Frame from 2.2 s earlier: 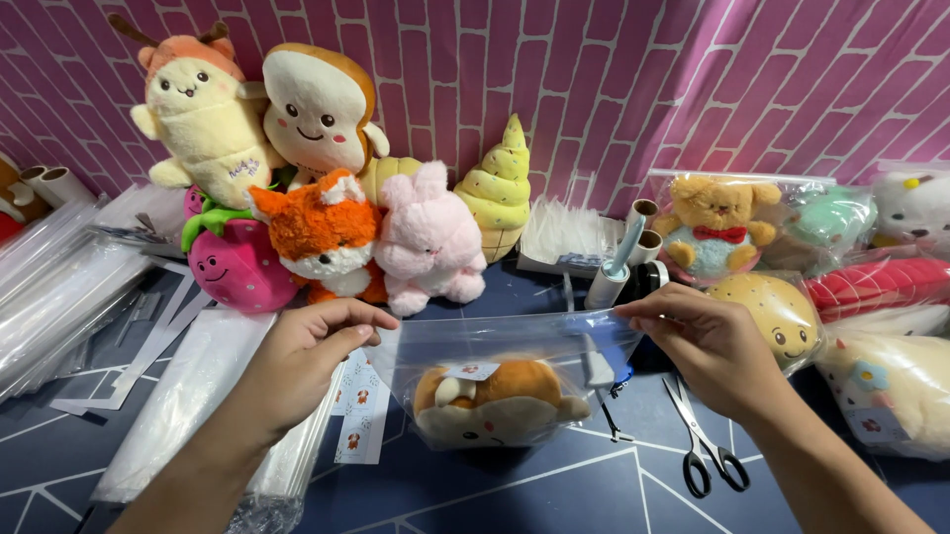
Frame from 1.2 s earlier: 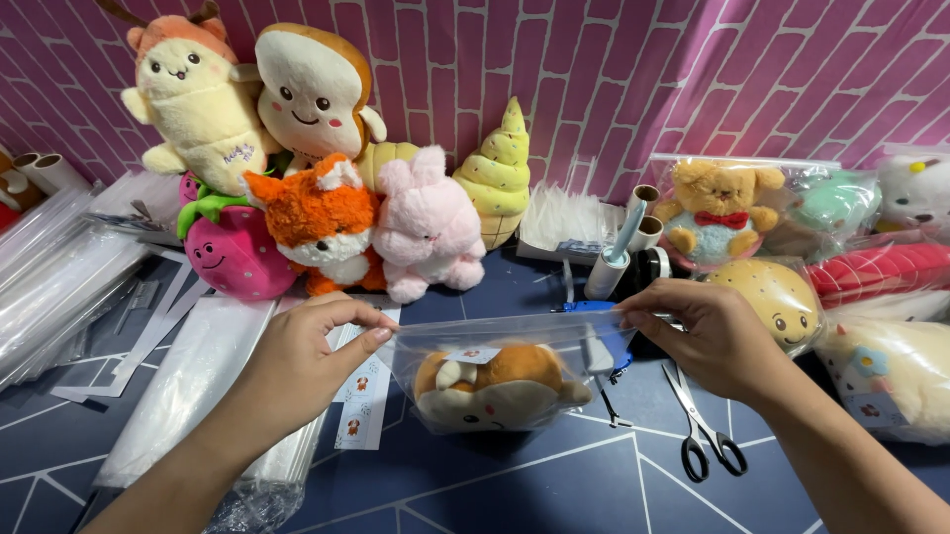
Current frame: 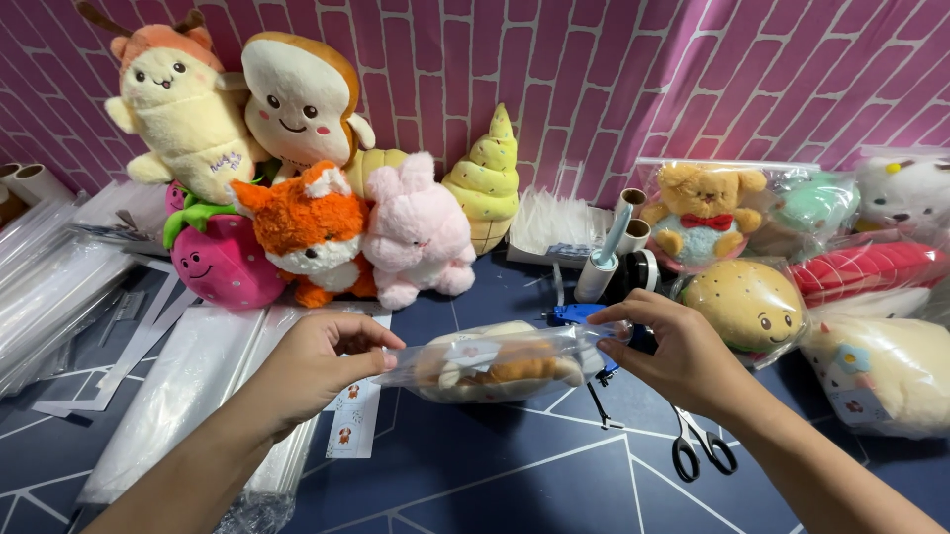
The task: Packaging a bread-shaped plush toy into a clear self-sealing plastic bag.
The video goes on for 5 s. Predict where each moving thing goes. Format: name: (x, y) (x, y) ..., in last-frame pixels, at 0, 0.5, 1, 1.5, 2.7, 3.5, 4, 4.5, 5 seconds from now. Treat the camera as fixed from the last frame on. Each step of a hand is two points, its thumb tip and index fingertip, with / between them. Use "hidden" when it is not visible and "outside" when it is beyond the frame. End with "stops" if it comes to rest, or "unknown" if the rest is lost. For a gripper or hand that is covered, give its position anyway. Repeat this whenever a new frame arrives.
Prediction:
bread plush toy in clear plastic bag: (494, 365) (495, 364) (491, 363) (494, 362) (504, 362) (494, 357) (492, 363) (494, 363) (483, 316)
left hand: (391, 364)/(403, 343) (378, 338)/(378, 292) (357, 342)/(395, 324) (398, 378)/(407, 347) (412, 310)/(414, 297) (400, 300)/(393, 271) (388, 306)/(404, 281) (404, 325)/(418, 299) (404, 328)/(403, 309)
right hand: (604, 342)/(589, 319) (604, 334)/(592, 313) (595, 340)/(586, 315) (598, 337)/(588, 318) (634, 292)/(628, 274) (623, 290)/(618, 276) (625, 296)/(591, 293) (598, 307)/(590, 297) (600, 305)/(591, 285)

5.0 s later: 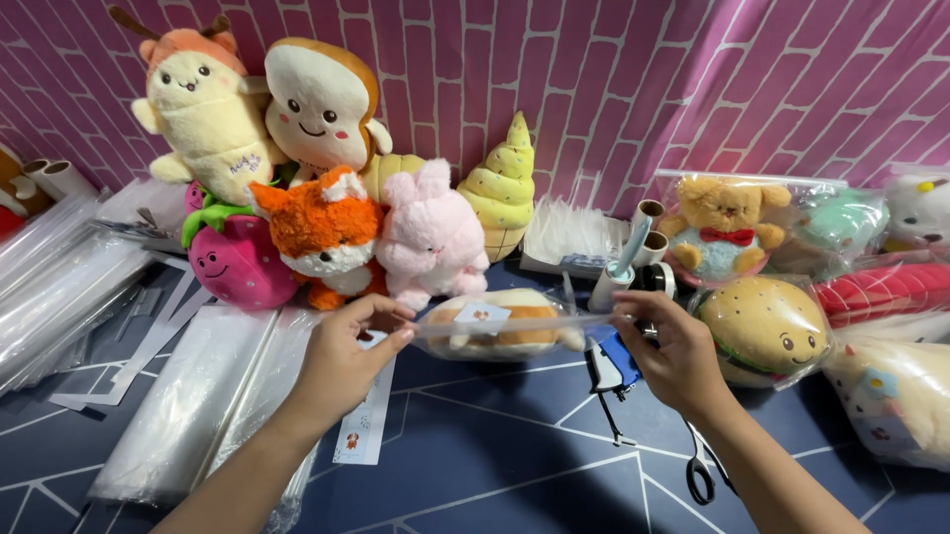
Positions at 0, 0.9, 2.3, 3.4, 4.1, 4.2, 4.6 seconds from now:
bread plush toy in clear plastic bag: (494, 325) (490, 358) (491, 372) (486, 356) (481, 346) stops
left hand: (414, 334)/(413, 314) (403, 385)/(424, 366) (408, 418)/(422, 426) (425, 407)/(420, 389) (432, 395)/(426, 399) stops
right hand: (614, 318)/(605, 297) (607, 368)/(580, 364) (580, 392)/(597, 413) (571, 373)/(591, 399) (658, 341)/(649, 346) (685, 330)/(676, 334) (676, 330)/(669, 342)

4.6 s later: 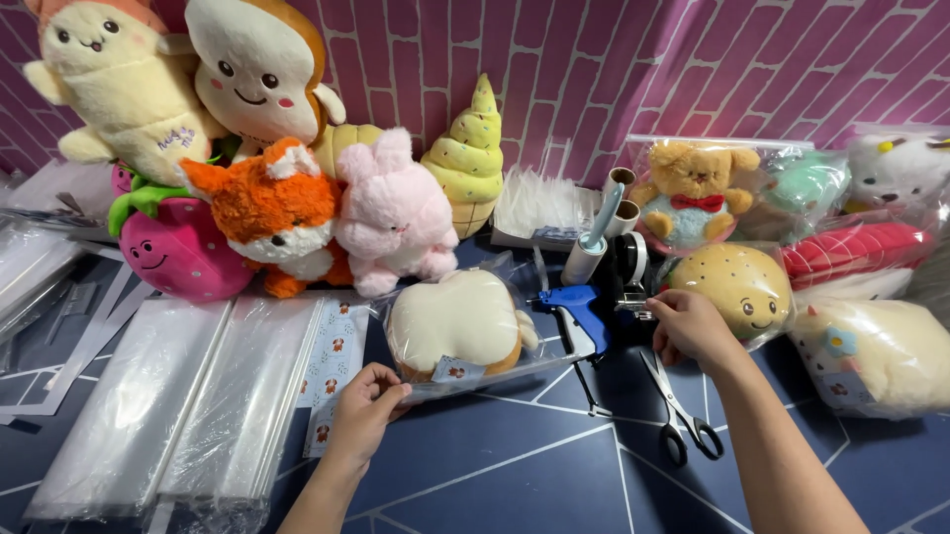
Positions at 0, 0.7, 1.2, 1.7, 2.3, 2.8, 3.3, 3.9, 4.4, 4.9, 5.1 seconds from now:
right hand: (651, 302)/(644, 315) (662, 321)/(654, 333) (645, 327)/(645, 338) (646, 338)/(644, 339) (540, 384)/(527, 383) (539, 377)/(523, 370) (533, 379)/(531, 359) (526, 369)/(529, 368) (521, 356)/(529, 360) (518, 345)/(535, 360) (518, 339)/(528, 355)

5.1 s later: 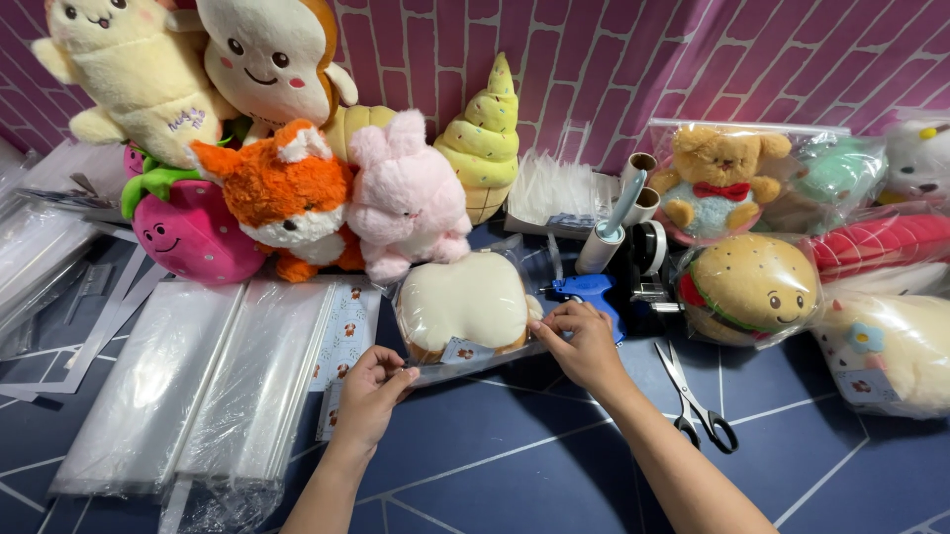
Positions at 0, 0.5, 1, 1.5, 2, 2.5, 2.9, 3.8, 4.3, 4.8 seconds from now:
left hand: (415, 369)/(403, 370) (412, 371)/(403, 372) (414, 373)/(406, 372) (413, 374)/(404, 371) (413, 374)/(405, 372) (415, 373)/(404, 369) (413, 381)/(402, 372) stops
right hand: (531, 327)/(540, 344) (681, 289)/(676, 300) (667, 291)/(664, 308) (677, 304)/(676, 320) (669, 318)/(666, 330) (670, 319)/(670, 323) (674, 323)/(672, 325) (448, 387)/(445, 388) (449, 385)/(446, 379) (445, 376)/(454, 368)

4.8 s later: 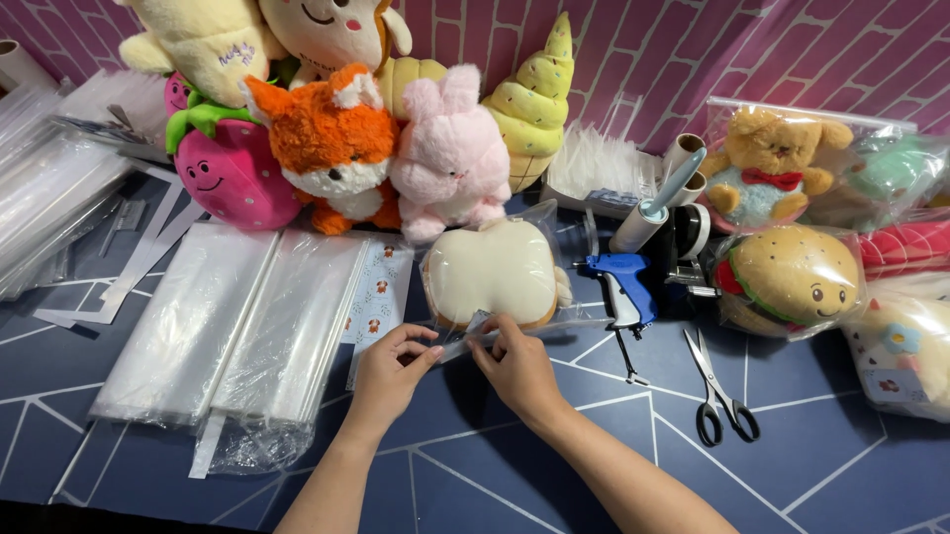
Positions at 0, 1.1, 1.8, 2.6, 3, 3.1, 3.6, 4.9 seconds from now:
bread plush toy in clear plastic bag: (491, 279) (484, 267) (483, 274) (511, 319) (507, 343) (506, 327) (501, 341) (835, 366)
left hand: (442, 350)/(439, 340) (435, 339)/(428, 333) (457, 333)/(419, 326) (416, 276)/(426, 281) (433, 286)/(416, 261) (436, 313)/(410, 324) (460, 359)/(443, 343) (758, 389)/(762, 319)
right hand: (475, 343)/(484, 335) (494, 321)/(501, 329) (575, 329)/(576, 317) (627, 273)/(621, 286) (615, 278)/(609, 264) (599, 291)/(599, 265) (572, 340)/(572, 330) (862, 425)/(889, 430)

